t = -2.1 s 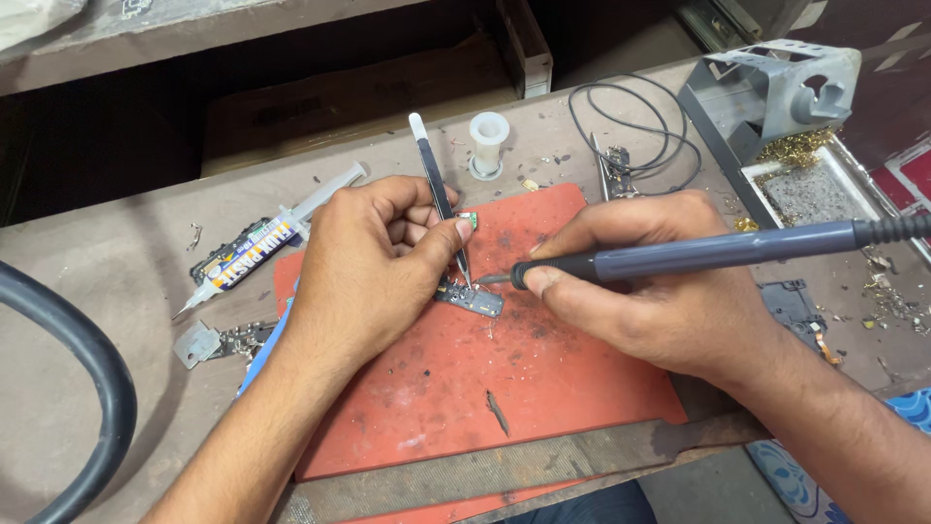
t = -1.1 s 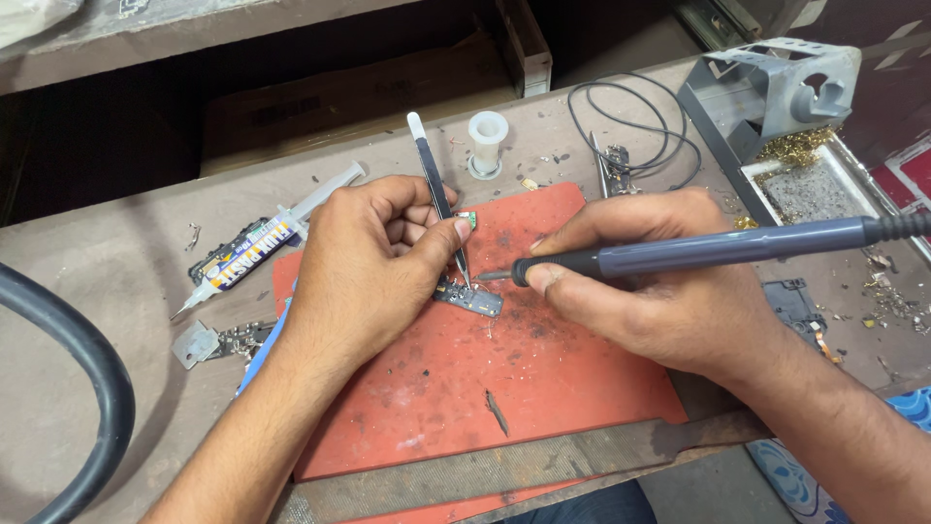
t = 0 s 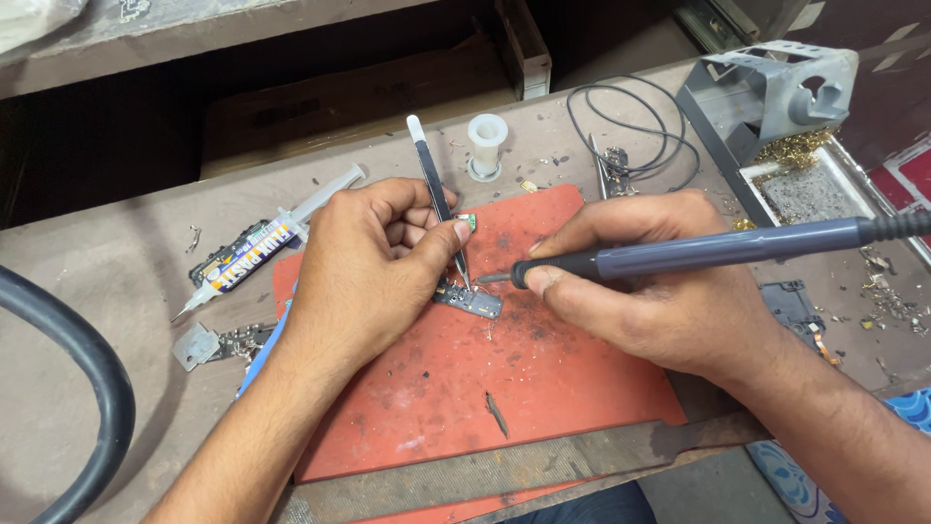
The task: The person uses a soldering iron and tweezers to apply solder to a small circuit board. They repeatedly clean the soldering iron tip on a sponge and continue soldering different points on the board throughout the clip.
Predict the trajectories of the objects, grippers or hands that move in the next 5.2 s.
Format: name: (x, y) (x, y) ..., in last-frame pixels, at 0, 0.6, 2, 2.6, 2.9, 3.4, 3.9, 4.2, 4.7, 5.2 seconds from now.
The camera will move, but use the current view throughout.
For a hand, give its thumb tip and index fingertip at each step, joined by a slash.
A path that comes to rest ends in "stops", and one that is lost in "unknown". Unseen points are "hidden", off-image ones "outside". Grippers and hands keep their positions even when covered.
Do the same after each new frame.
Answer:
blue-grey soldering iron: (697, 252) (703, 247) (625, 301) (605, 292) (592, 290) (597, 291) (580, 285) (570, 298) (674, 258) (707, 223)
black and silver tweezers: (438, 196) (435, 195) (409, 167) (404, 171) (403, 176) (400, 183) (402, 184) (395, 173) (407, 178) (408, 185)
small narrow grey circuit board: (465, 300) (465, 300) (462, 290) (465, 284) (462, 288) (485, 329) (489, 277) (485, 267) stops
left hand: (461, 231)/(442, 248) (461, 226)/(456, 232) (445, 211)/(440, 177) (434, 217)/(427, 212) (435, 218)/(417, 226) (425, 218)/(418, 215) (429, 217)/(423, 215) (425, 213)/(420, 189) (449, 214)/(436, 190) (448, 212)/(434, 191)
right hand: (546, 281)/(542, 266) (549, 265)/(552, 257) (509, 323)/(511, 249) (509, 303)/(516, 223) (504, 301)/(516, 218) (513, 286)/(530, 205) (495, 310)/(522, 200) (493, 320)/(496, 222) (567, 212)/(562, 174) (559, 231)/(553, 211)

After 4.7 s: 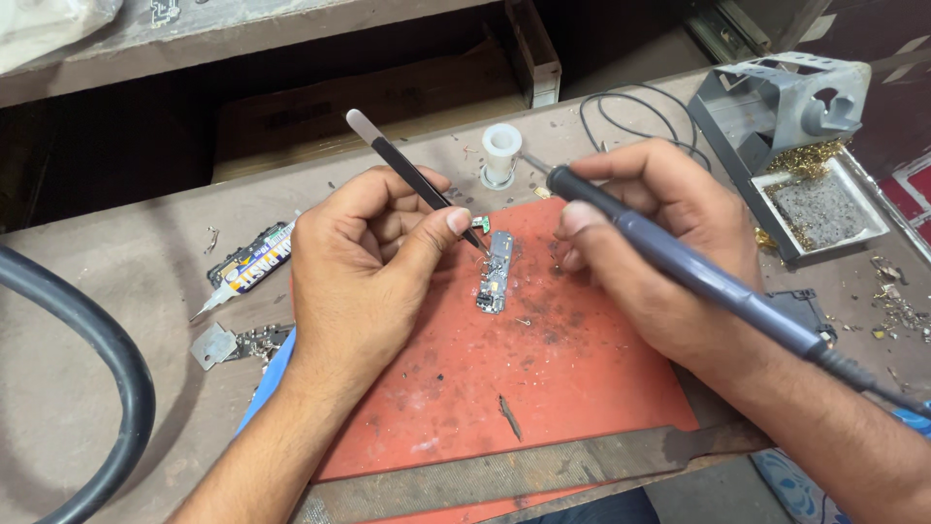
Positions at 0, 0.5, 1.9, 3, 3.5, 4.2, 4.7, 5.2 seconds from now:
blue-grey soldering iron: (687, 266) (720, 231) (713, 241) (709, 242) (671, 265) (593, 297) (594, 294) (628, 289)
black and silver tweezers: (419, 182) (419, 189) (426, 193) (440, 199) (463, 235) (448, 216) (461, 228) (449, 215)
left hand: (460, 218)/(448, 194) (459, 216)/(445, 195) (463, 224)/(453, 206) (473, 235)/(467, 218) (480, 256)/(477, 240) (478, 249)/(474, 226) (483, 254)/(486, 228) (476, 248)/(472, 228)
right hand: (579, 218)/(574, 180) (570, 237)/(564, 216) (566, 238)/(564, 217) (562, 242)/(558, 215) (556, 231)/(538, 192) (497, 321)/(502, 211) (497, 316)/(503, 205) (533, 250)/(523, 189)

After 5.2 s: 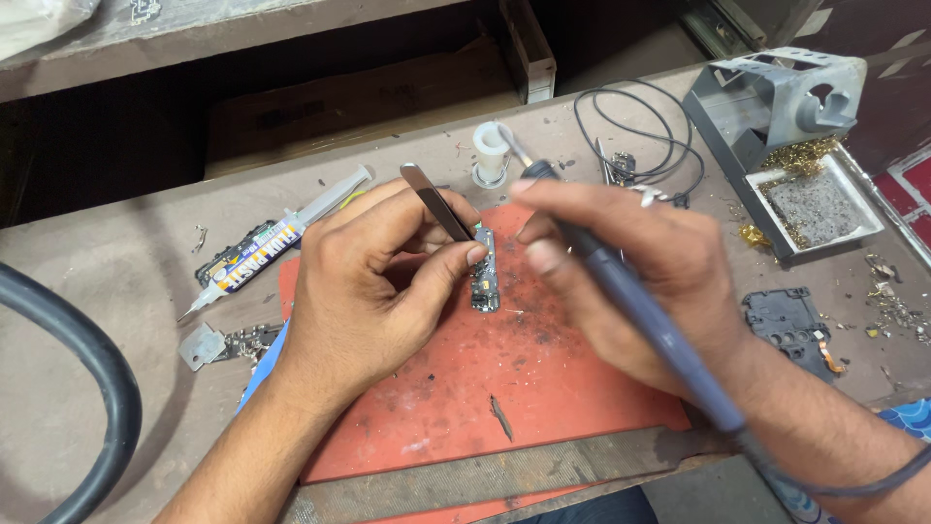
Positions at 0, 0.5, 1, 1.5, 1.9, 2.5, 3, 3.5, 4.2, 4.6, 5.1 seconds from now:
blue-grey soldering iron: (626, 288) (741, 199) (723, 208) (720, 216) (717, 221) (716, 225) (713, 227) (711, 228) (707, 229) stops
black and silver tweezers: (445, 214) (432, 200) (435, 203) (453, 223) (462, 235) (418, 185) (418, 189) (420, 189) (420, 189) (421, 190) (433, 197)
left hand: (472, 247)/(469, 227) (464, 232)/(455, 208) (470, 238)/(462, 212) (481, 252)/(478, 237) (477, 260)/(478, 243) (460, 217)/(451, 191) (455, 214)/(443, 203) (455, 218)/(443, 203) (454, 219)/(445, 206) (455, 219)/(446, 206) (469, 234)/(465, 212)
right hand: (530, 249)/(520, 188) (614, 179)/(588, 168) (570, 215)/(559, 186) (564, 222)/(561, 195) (569, 222)/(561, 187) (568, 219)/(559, 184) (564, 223)/(557, 190) (566, 224)/(558, 191) (561, 227)/(556, 191) (560, 232)/(555, 193) (556, 233)/(552, 195)

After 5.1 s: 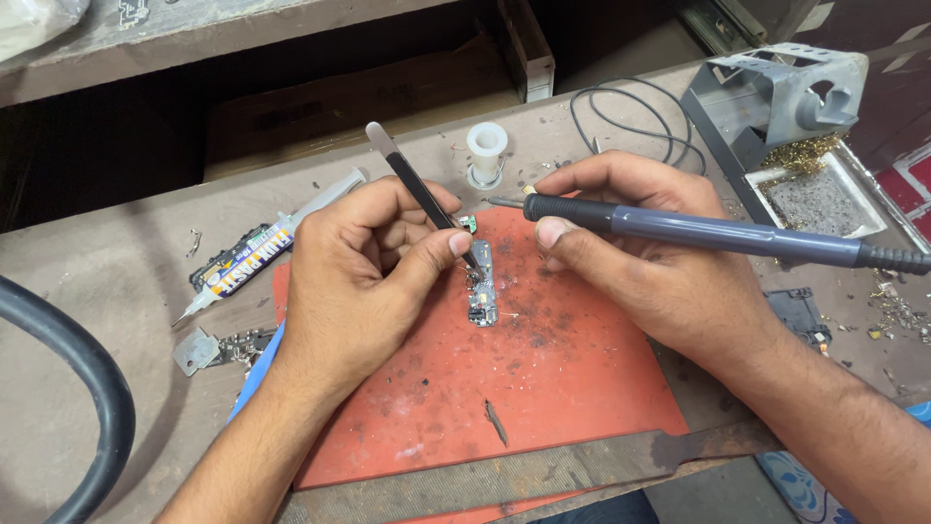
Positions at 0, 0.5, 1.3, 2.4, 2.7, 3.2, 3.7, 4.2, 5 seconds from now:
blue-grey soldering iron: (692, 230) (725, 222) (700, 210) (698, 208) (699, 208) (702, 218) (697, 212) stops
black and silver tweezers: (425, 199) (444, 211) stops
left hand: (461, 236)/(457, 215) (471, 255)/(464, 225) stops
right hand: (548, 235)/(543, 196) (580, 240)/(572, 225) (549, 271)/(556, 260) (549, 273)/(555, 265) (549, 274)/(554, 268) (554, 283)/(556, 276) (555, 280)/(556, 274) stops

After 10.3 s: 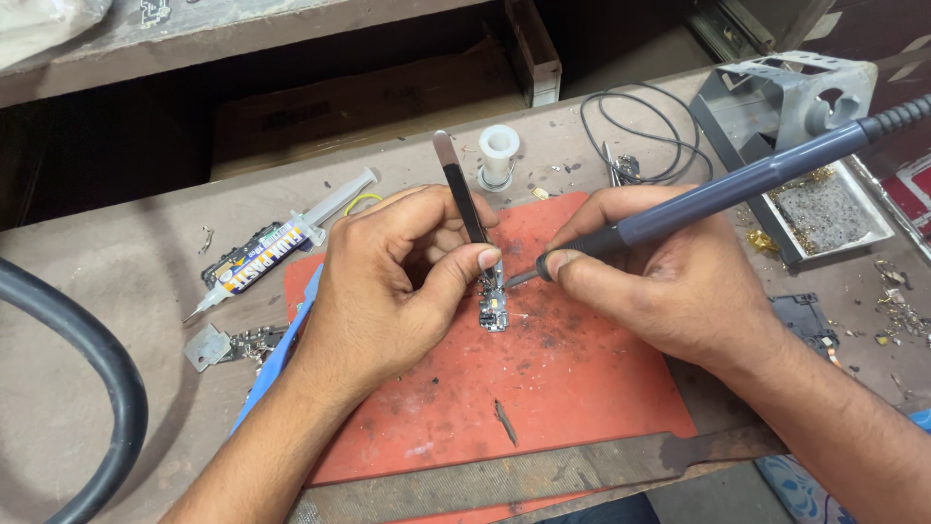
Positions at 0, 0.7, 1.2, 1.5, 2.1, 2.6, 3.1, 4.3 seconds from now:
black and silver tweezers: (465, 205) (466, 206) (466, 204) (466, 204) (465, 203) (462, 202) (455, 198) (413, 193)
left hand: (486, 252)/(486, 223) (486, 253)/(486, 226) (485, 250)/(487, 224) (487, 250)/(487, 225) (485, 253)/(486, 224) (484, 248)/(482, 225) (482, 244)/(478, 224) (448, 214)/(432, 211)
right hand: (559, 267)/(567, 264) (563, 263)/(563, 258) (565, 266)/(566, 261) (563, 263)/(566, 260) (560, 266)/(567, 263) (567, 252)/(569, 251) (569, 251)/(570, 251) (578, 244)/(563, 232)

